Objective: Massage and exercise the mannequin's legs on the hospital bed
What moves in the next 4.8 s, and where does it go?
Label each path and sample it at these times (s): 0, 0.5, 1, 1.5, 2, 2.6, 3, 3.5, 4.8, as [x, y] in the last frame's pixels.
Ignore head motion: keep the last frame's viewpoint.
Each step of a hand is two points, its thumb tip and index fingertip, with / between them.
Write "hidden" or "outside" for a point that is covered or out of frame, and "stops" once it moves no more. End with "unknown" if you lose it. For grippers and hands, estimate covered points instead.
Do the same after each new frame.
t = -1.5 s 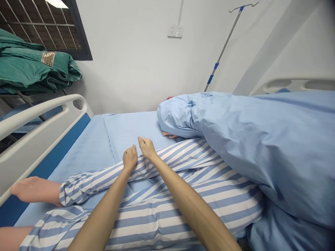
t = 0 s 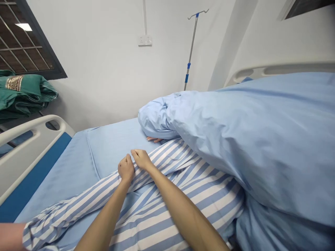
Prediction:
left hand: [128, 155]/[132, 164] [136, 143]/[139, 151] [139, 148]/[144, 154] [141, 146]/[145, 154] [146, 141]/[150, 148] [147, 143]/[151, 151] [150, 131]/[154, 137] [157, 138]/[160, 145] [163, 135]/[167, 140]
right hand: [133, 148]/[135, 157] [141, 143]/[140, 151] [139, 141]/[141, 149] [144, 143]/[145, 151] [149, 139]/[147, 147] [151, 138]/[151, 146] [155, 135]/[153, 143] [162, 129]/[158, 135] [169, 129]/[166, 135]

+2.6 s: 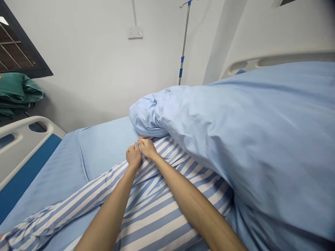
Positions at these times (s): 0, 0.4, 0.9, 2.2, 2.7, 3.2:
left hand: [136, 143]/[140, 151] [138, 130]/[142, 137] [145, 137]/[150, 144] [152, 134]/[157, 139] [106, 175]/[107, 190] outside
right hand: [139, 138]/[139, 146] [143, 134]/[142, 143] [150, 128]/[147, 135] [158, 128]/[155, 134] [156, 131]/[154, 137] [127, 166]/[130, 171]

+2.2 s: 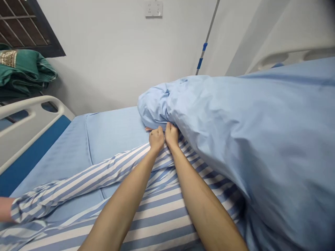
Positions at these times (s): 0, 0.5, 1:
left hand: [160, 127]/[165, 134] [108, 163]/[108, 178] [24, 234]/[35, 228]
right hand: [167, 122]/[164, 128] [165, 125]/[162, 131] [130, 158]/[133, 162]

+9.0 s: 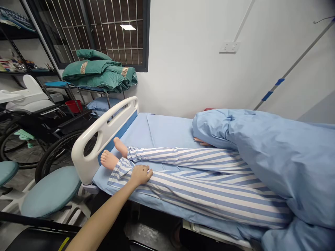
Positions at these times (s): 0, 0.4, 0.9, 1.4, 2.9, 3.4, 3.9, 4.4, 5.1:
left hand: [151, 169]/[148, 171] [151, 169]/[148, 171] [151, 169]/[148, 171] [139, 161]/[138, 165] [133, 161]/[134, 162] [134, 157]/[135, 161] [138, 157]/[140, 162] [138, 157]/[139, 162] [143, 157]/[143, 163]
right hand: [107, 150]/[108, 156] [98, 155]/[98, 153] [100, 154]/[100, 156] [108, 205]/[104, 206] [133, 156]/[131, 162] [137, 157]/[133, 163] [140, 156]/[136, 162] [139, 157]/[137, 163] [145, 158]/[141, 163]

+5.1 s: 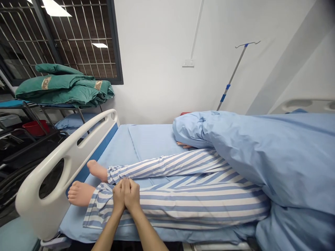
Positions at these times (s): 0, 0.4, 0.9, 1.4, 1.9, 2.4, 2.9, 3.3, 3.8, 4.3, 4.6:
right hand: [128, 179]/[125, 186] [126, 178]/[124, 186] [134, 178]/[130, 186] [139, 178]/[136, 187] [141, 177]/[139, 186] [146, 177]/[141, 185] [150, 176]/[149, 185] [151, 176]/[149, 185] [155, 175]/[152, 184] [156, 173]/[154, 183] [158, 175]/[155, 184]

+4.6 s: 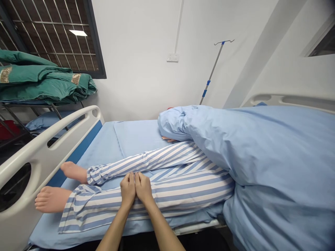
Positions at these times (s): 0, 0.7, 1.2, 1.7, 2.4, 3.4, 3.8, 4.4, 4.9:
left hand: [133, 173]/[134, 180] [141, 172]/[140, 180] [141, 173]/[140, 182] [148, 171]/[146, 180] [148, 173]/[148, 182] [157, 171]/[158, 180] [158, 173]/[159, 181] [166, 170]/[165, 179] [164, 171]/[163, 180]
right hand: [137, 172]/[134, 180] [144, 170]/[142, 178] [144, 169]/[142, 179] [148, 171]/[146, 180] [150, 169]/[150, 177] [161, 170]/[159, 177] [163, 171]/[161, 179] [170, 170]/[167, 178] [167, 169]/[166, 177]

